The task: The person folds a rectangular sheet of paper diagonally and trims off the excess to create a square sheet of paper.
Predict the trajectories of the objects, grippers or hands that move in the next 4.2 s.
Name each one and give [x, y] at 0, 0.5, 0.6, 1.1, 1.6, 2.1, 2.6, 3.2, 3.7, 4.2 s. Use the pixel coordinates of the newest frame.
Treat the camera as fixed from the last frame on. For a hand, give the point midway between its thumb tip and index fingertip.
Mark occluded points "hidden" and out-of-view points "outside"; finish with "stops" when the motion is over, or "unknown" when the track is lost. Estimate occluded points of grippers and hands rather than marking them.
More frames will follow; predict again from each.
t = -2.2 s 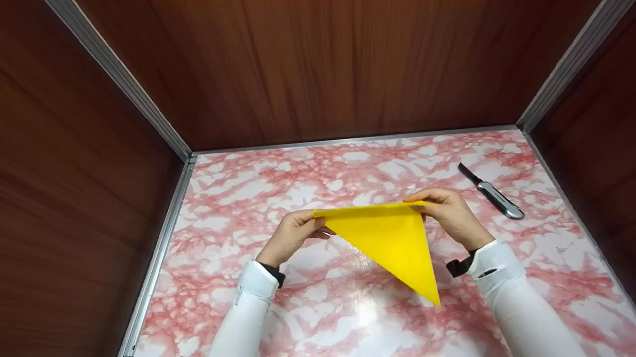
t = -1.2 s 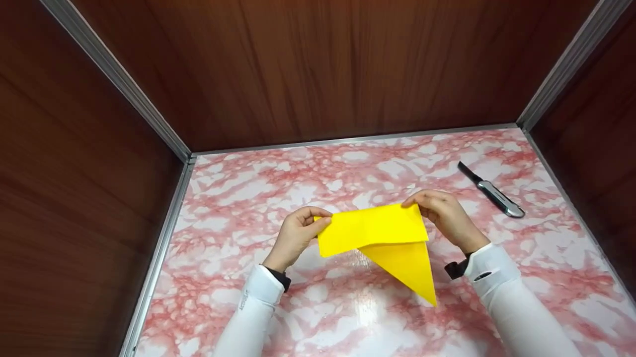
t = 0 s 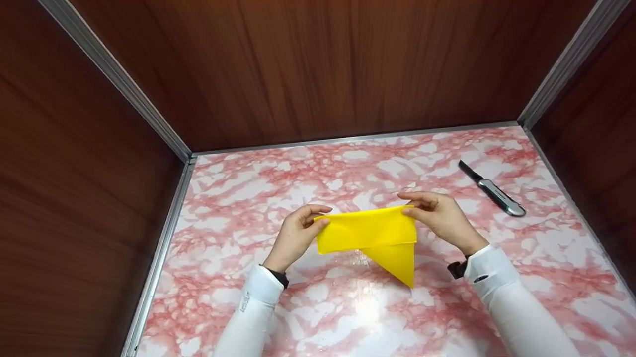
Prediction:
yellow sheet of paper: [378, 237] [371, 232] [371, 232] [365, 228] [361, 229] [349, 239] [348, 240] [349, 238] stops
left hand: [334, 212] [332, 211] [331, 211] [325, 209] [335, 218] [371, 216] [366, 218] [367, 220] [362, 221] [361, 221]
right hand: [406, 200] [406, 209] [406, 209] [401, 206] [391, 208] [373, 213] [369, 215] [371, 217] stops

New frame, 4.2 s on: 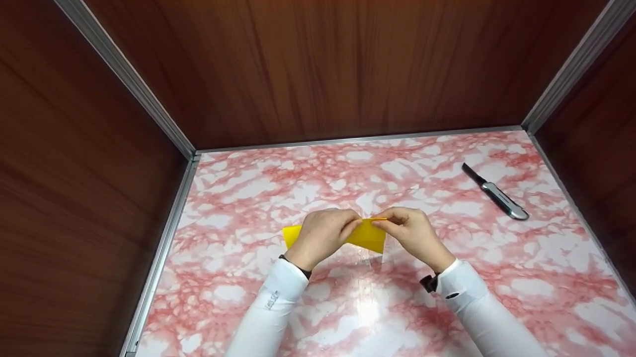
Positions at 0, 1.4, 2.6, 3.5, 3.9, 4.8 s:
yellow sheet of paper: [354, 234] [354, 234] [354, 233] [358, 228] [359, 228] [366, 226]
left hand: [365, 221] [359, 222] [355, 223] [350, 221] [346, 222] [337, 220]
right hand: [378, 218] [382, 218] [386, 217] [393, 213] [395, 213] [401, 212]

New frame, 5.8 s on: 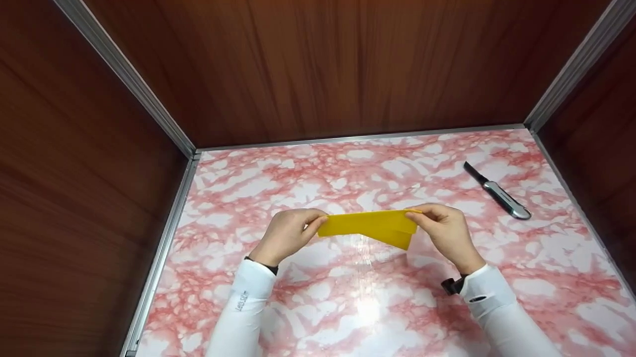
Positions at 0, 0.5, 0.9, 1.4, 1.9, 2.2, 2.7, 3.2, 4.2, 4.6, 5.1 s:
yellow sheet of paper: [372, 225] [374, 224] [371, 225] [358, 229] [356, 234] [353, 231] [352, 238] [357, 235] [355, 234] [357, 233] [362, 229]
left hand: [333, 219] [332, 219] [330, 214] [360, 217] [366, 221] [361, 219] [378, 221] [377, 220] [365, 221] [363, 222] [355, 220]
right hand: [412, 209] [416, 209] [411, 211] [391, 215] [387, 218] [383, 218] [373, 223] [378, 224] [378, 220] [383, 220] [394, 216]

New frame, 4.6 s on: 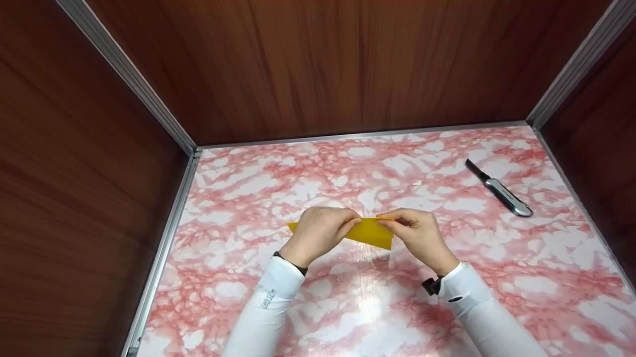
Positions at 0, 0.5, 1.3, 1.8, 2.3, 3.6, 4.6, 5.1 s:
yellow sheet of paper: [359, 231] [363, 226] [373, 222] [378, 221] [378, 222] [377, 221] [380, 235] [373, 248]
left hand: [365, 220] [356, 217] [339, 216] [333, 215] [332, 215] [324, 207] [326, 210] [324, 222]
right hand: [384, 217] [395, 213] [412, 208] [420, 207] [420, 208] [419, 205] [413, 207] [400, 221]

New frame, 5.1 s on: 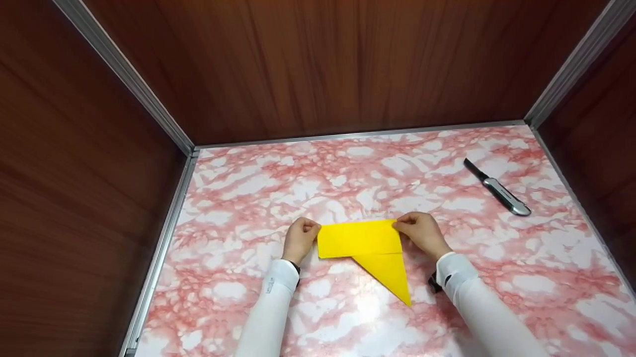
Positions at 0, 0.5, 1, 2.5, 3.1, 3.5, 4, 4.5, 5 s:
yellow sheet of paper: [372, 248] [370, 249] [373, 250] [368, 234] stops
left hand: [323, 222] [359, 241] [376, 256] [371, 241] [368, 243] stops
right hand: [399, 220] [397, 222] [393, 231] [384, 258] [381, 258] [383, 254] [458, 205] [499, 197] [489, 201]

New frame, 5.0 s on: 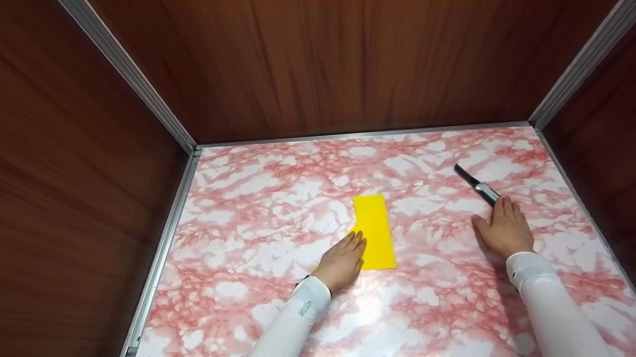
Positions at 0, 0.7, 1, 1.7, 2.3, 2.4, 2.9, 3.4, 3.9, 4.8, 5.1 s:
black and silver utility knife: [491, 195] [449, 213] [442, 220] [437, 228] [437, 228] [437, 228] [432, 232] [428, 240] [424, 245] [426, 250] [425, 251]
right hand: [492, 203] [456, 225] [449, 234] [447, 238] [442, 228] [441, 228] [436, 234] [433, 244] [428, 250] [430, 255] [429, 255]

